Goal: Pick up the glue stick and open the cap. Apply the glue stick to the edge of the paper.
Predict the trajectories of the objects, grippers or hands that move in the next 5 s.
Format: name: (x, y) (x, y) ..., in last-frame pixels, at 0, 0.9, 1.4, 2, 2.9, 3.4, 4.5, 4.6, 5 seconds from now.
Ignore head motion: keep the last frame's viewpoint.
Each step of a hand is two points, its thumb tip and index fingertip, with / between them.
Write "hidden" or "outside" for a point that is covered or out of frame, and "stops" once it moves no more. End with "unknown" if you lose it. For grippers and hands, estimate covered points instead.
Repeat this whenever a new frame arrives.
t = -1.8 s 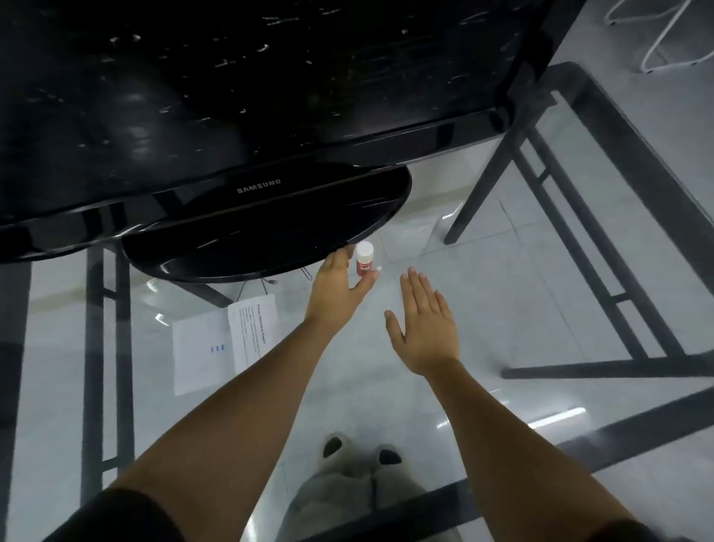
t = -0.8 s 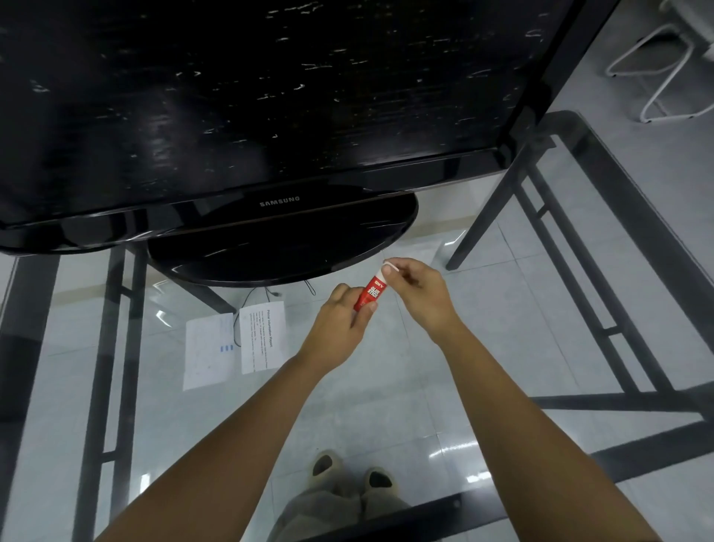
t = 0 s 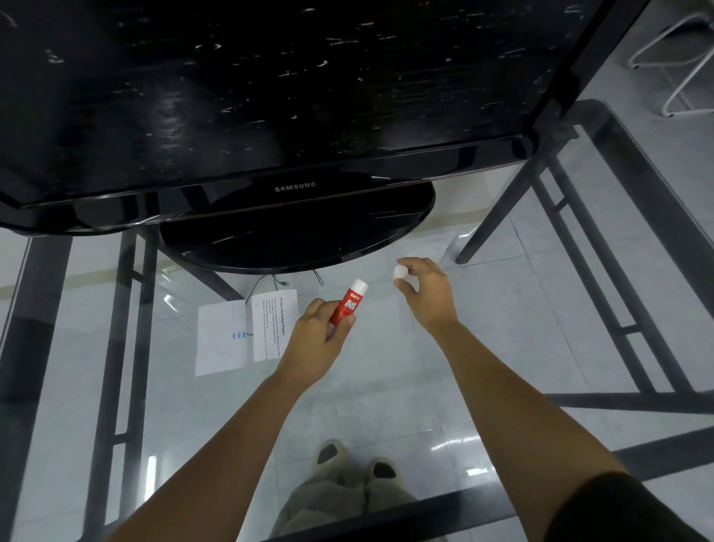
red and white glue stick: (347, 305) (365, 250) (372, 246) (366, 247) (351, 246) (349, 254) (341, 258) (341, 255) (339, 252)
left hand: (351, 313)/(345, 303) (365, 266)/(345, 260) (349, 268)/(348, 265) (341, 271)/(348, 271) (342, 282)/(338, 274) (340, 289)/(325, 283) (319, 290)/(321, 280) (328, 293)/(319, 282) (311, 283)/(316, 274)
right hand: (396, 281)/(401, 260) (376, 223)/(370, 241) (375, 230)/(364, 246) (370, 227)/(361, 245) (359, 226)/(344, 244) (354, 235)/(342, 252) (338, 241)/(333, 254) (339, 241)/(333, 253) (337, 234)/(331, 247)

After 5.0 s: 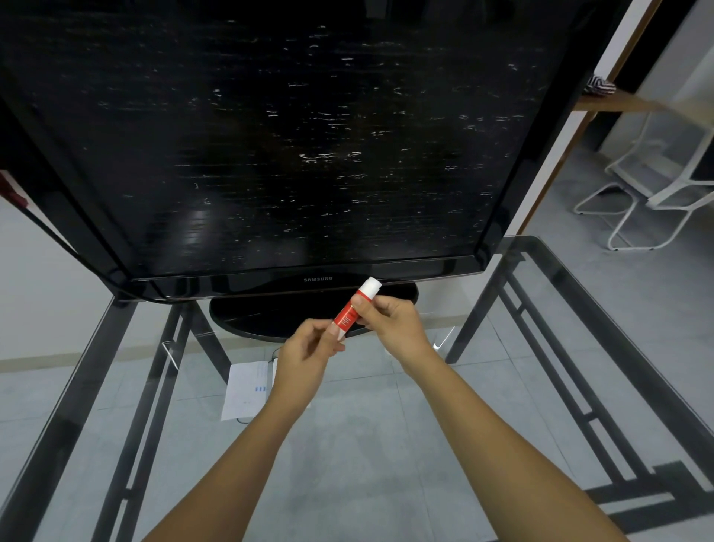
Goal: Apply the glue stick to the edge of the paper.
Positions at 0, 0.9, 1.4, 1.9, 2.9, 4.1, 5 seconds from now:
red and white glue stick: (353, 310) (346, 311) (312, 312) (245, 350) (283, 397) (314, 416) (316, 392)
paper slip with black text: (274, 375) (274, 375) (274, 375) (282, 381) (325, 407) stops
left hand: (335, 327)/(337, 323) (338, 338)/(326, 327) (306, 340)/(297, 326) (239, 379)/(229, 370) (286, 403)/(278, 389) (319, 422)/(314, 406) (324, 402)/(315, 389)
right hand: (352, 299)/(347, 307) (345, 302)/(339, 312) (324, 318)/(328, 305) (298, 396)/(300, 363) (335, 428)/(341, 392) stops

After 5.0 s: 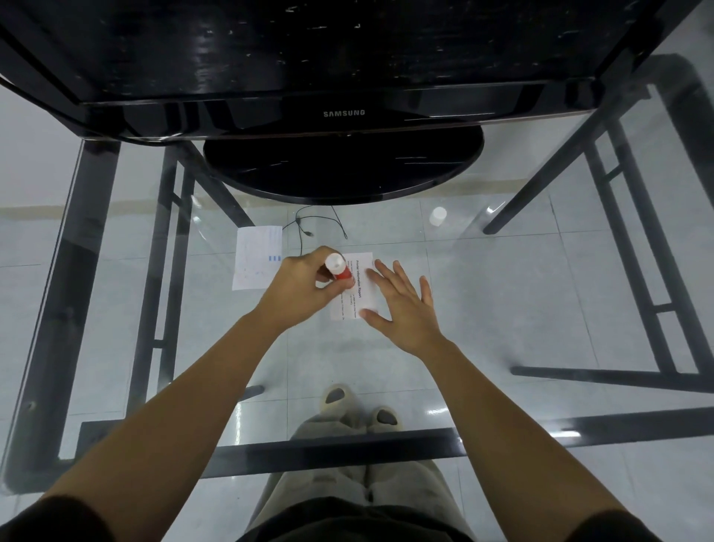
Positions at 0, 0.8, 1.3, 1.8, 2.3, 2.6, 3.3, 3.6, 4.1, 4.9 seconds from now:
red and white glue stick: (340, 269) (347, 257) (340, 233) (355, 235) (365, 241) (343, 242) (349, 287) (333, 258) (338, 253) (365, 275)
left hand: (350, 281)/(339, 265) (355, 266)/(345, 252) (355, 246)/(343, 234) (364, 246)/(355, 231) (370, 245)/(362, 231) (356, 251)/(344, 239) (357, 298)/(349, 280) (345, 271)/(336, 257) (351, 268)/(342, 258) (373, 287)/(371, 273)
right hand: (362, 306)/(370, 265) (361, 306)/(370, 269) (360, 307)/(368, 273) (360, 307)/(368, 274) (360, 308)/(368, 276) (360, 308)/(368, 275) (371, 311)/(378, 250) stops

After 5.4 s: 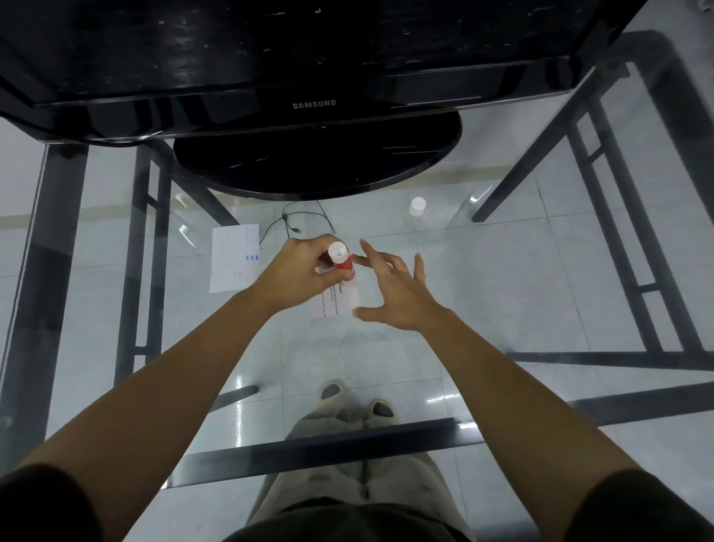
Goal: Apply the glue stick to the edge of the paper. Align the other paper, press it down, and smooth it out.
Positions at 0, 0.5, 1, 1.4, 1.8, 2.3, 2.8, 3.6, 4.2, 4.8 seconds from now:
red and white glue stick: (343, 262) (331, 250) (307, 244) (304, 279) (300, 289) (290, 290) (330, 251) (395, 195) stops
paper slip with blue marks: (234, 258) (234, 258) (234, 258) (234, 258) (234, 258) (234, 258) (234, 258) (234, 258) (234, 258) (285, 282)
left hand: (351, 272)/(346, 257) (343, 263)/(333, 249) (320, 255)/(307, 246) (316, 291)/(308, 279) (311, 299)/(304, 285) (295, 296)/(279, 300) (337, 266)/(333, 246) (402, 210)/(387, 187) (291, 280)/(283, 248) (297, 316)/(293, 289)
right hand: (351, 309)/(363, 238) (351, 309)/(362, 239) (352, 311)/(361, 240) (352, 311)/(360, 240) (353, 311)/(359, 243) (352, 308)/(348, 265) (382, 262)/(393, 232) (409, 256)/(432, 226) (355, 283)/(377, 254) (345, 303)/(376, 261)

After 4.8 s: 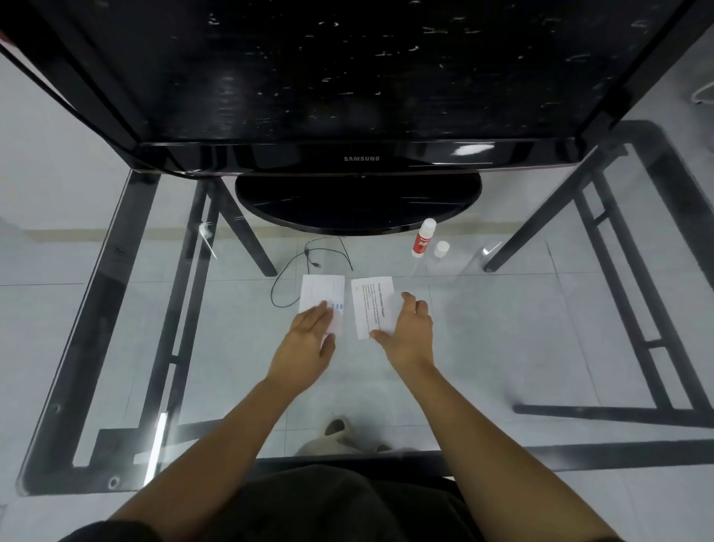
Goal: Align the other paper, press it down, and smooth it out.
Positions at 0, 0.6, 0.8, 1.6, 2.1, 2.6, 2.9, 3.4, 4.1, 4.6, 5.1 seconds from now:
paper slip with black text: (374, 307) (405, 295) (422, 283) (363, 274) (356, 280) (355, 311) (357, 300) stops
paper slip with blue marks: (321, 304) (347, 305) (356, 302) (352, 313) (352, 313) (352, 313) hidden hidden hidden hidden hidden
left hand: (329, 336)/(327, 311) (335, 316)/(335, 292) (344, 313)/(344, 289) (372, 255)/(361, 274) (341, 256)/(339, 261) (337, 297)/(335, 286) (335, 285)/(334, 278) (335, 287)/(333, 280) (335, 287)/(332, 280) (337, 287)/(335, 273) (337, 296)/(339, 281)
right hand: (373, 328)/(403, 293) (402, 316)/(416, 298) (414, 305)/(419, 300) (375, 306)/(378, 267) (377, 270)/(392, 251) (371, 300)/(371, 292) (373, 289)/(373, 281) (372, 292)/(373, 282) (372, 291)/(372, 281) (375, 296)/(375, 284) (373, 303)/(373, 282)

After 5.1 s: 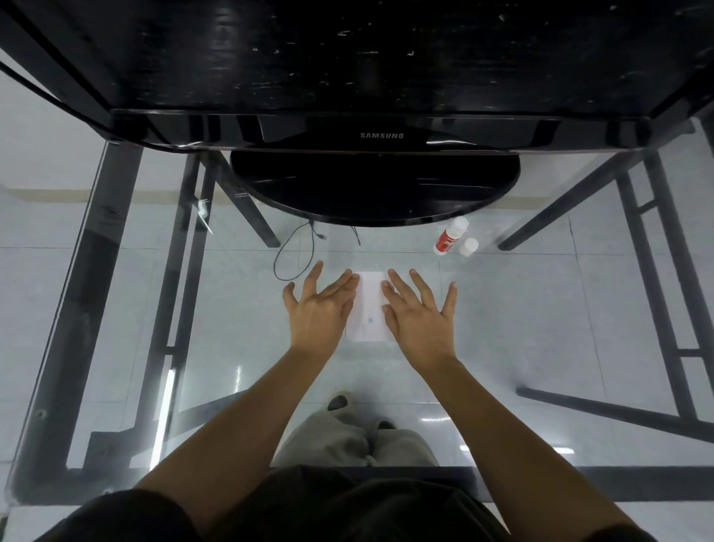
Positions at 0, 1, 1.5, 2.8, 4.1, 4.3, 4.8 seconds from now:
left hand: (347, 298)/(350, 281) (354, 338)/(354, 274) (353, 335)/(361, 283) (352, 314)/(366, 280) (361, 355)/(364, 317) (355, 349)/(361, 313) (353, 315)/(349, 282)
right hand: (387, 307)/(388, 281) (376, 335)/(388, 275) stops

